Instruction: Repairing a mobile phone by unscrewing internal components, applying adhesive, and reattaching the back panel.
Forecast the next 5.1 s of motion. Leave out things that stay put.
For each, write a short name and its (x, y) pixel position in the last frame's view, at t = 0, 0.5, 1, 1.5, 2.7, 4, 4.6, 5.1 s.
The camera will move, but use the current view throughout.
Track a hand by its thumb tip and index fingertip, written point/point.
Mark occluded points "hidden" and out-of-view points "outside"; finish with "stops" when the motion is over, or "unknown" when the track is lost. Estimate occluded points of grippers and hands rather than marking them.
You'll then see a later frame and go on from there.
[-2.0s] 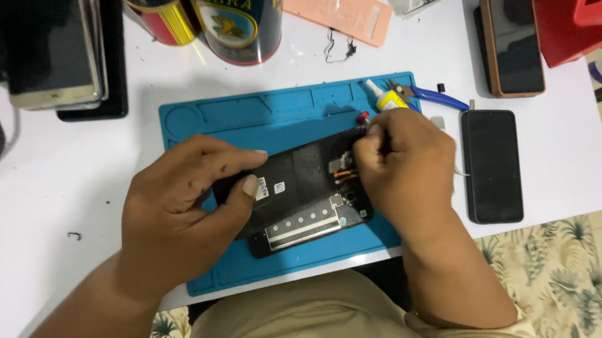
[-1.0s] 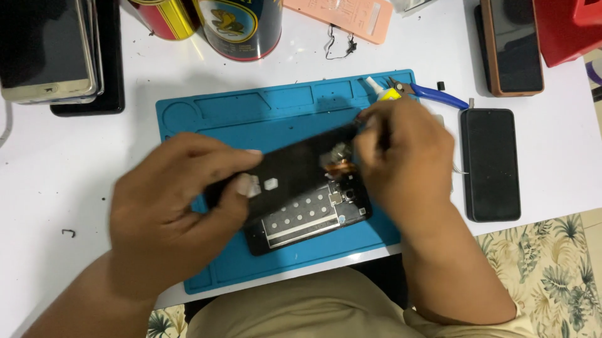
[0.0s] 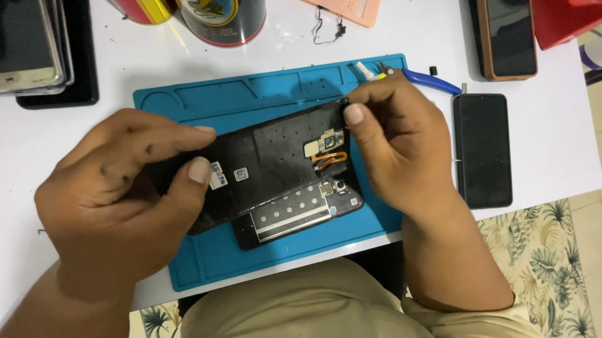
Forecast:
black phone back cover: (256, 169) (263, 155) (188, 114) (230, 139) (255, 151) (237, 138) (288, 94) (310, 105)
left hand: (200, 153)/(199, 133) (203, 148)/(198, 126) (106, 117)/(97, 95) (161, 128)/(153, 109) (198, 151)/(200, 142) (174, 131)/(166, 109) (230, 158)/(223, 124) (219, 167)/(228, 102)
right hand: (352, 107)/(352, 107) (392, 96)/(388, 106) (428, 106)/(420, 112) (374, 104)/(371, 80) (347, 132)/(343, 125) (382, 106)/(379, 119) (373, 96)/(385, 90) (404, 90)/(404, 77)

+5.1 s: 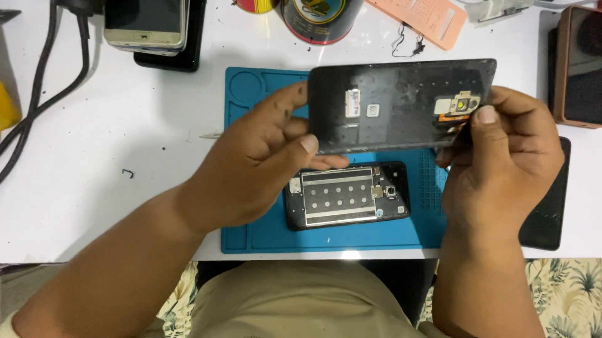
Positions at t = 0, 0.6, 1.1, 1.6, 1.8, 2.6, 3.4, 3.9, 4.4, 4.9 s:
black phone back cover: (397, 106) (366, 168) (368, 158) (363, 157) (367, 153) (372, 150) (360, 119) (319, 86) (336, 108) (336, 139)
left hand: (313, 142)/(327, 88) (327, 161)/(316, 176) (310, 156)/(339, 145) (303, 154)/(314, 172) (286, 156)/(343, 134) (330, 163)/(339, 153) (336, 178)/(321, 162) (312, 130)/(286, 118) (306, 117)/(310, 104) (316, 129)/(321, 113)
right hand: (486, 109)/(485, 98) (448, 126)/(437, 112) (457, 119)/(454, 102) (453, 126)/(457, 110) (460, 123)/(465, 106) (507, 117)/(480, 72) (391, 158)/(393, 126) (439, 111)/(432, 103) (474, 121)/(476, 92) (439, 136)/(461, 90)

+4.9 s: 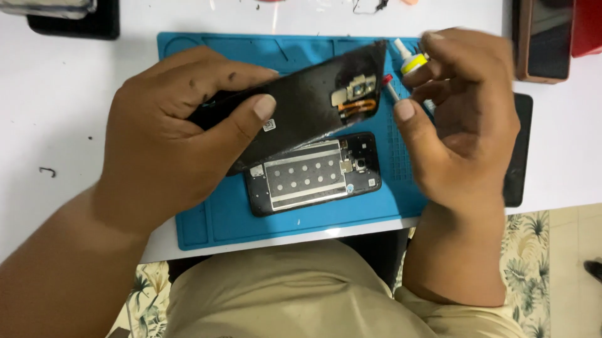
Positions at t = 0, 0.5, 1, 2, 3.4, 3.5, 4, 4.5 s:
black phone back cover: (292, 111) (317, 126) (310, 125) (327, 122) (347, 123) (346, 121) (345, 125) (331, 128)
left hand: (266, 100)/(272, 80) (294, 140)/(297, 106) (291, 122)/(294, 93) (278, 136)/(284, 116) (278, 139)/(293, 128) (277, 143)/(292, 133) (279, 143)/(298, 138) (280, 137)/(303, 140)
right hand: (408, 99)/(430, 42) (408, 120)/(424, 94) (380, 150)/(384, 143) (369, 143)/(363, 142) (367, 156)/(357, 153) (369, 161)/(357, 156) (364, 181)/(354, 156) (344, 192)/(340, 155)

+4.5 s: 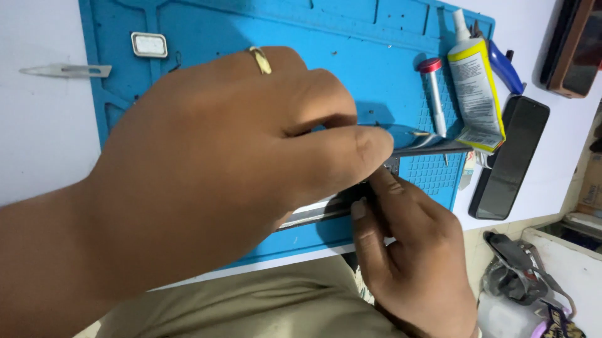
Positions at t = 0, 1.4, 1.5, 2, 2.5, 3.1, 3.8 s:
black phone back cover: (400, 141) (376, 131) (378, 130) (385, 133) (387, 140) (387, 134) (395, 131)
left hand: (308, 134)/(351, 150) (335, 161)/(371, 149) (331, 158)/(371, 148) (342, 145)/(377, 155) (358, 163)/(391, 160) (363, 171)/(381, 149) (359, 154)/(387, 147)
right hand: (366, 207)/(366, 157) (361, 206)/(363, 203) (360, 206)/(369, 216) (334, 220)/(354, 212) (304, 230)/(355, 186) (320, 231)/(351, 217) (357, 244)/(361, 149)

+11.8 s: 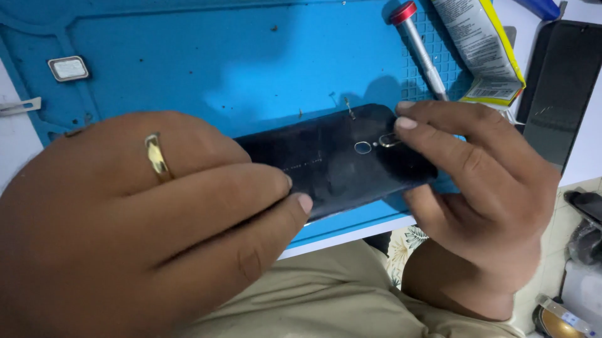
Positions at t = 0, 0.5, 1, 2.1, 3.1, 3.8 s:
black phone back cover: (310, 165) (299, 174) (294, 171) (279, 176) (260, 186) (291, 199)
opened phone body with exposed battery: hidden hidden hidden hidden (260, 189) (291, 202)
right hand: (408, 163)/(402, 126) (393, 198)/(385, 151) (382, 200)/(391, 135) (428, 88)/outside (313, 222)/(302, 183) (326, 219)/(321, 159)

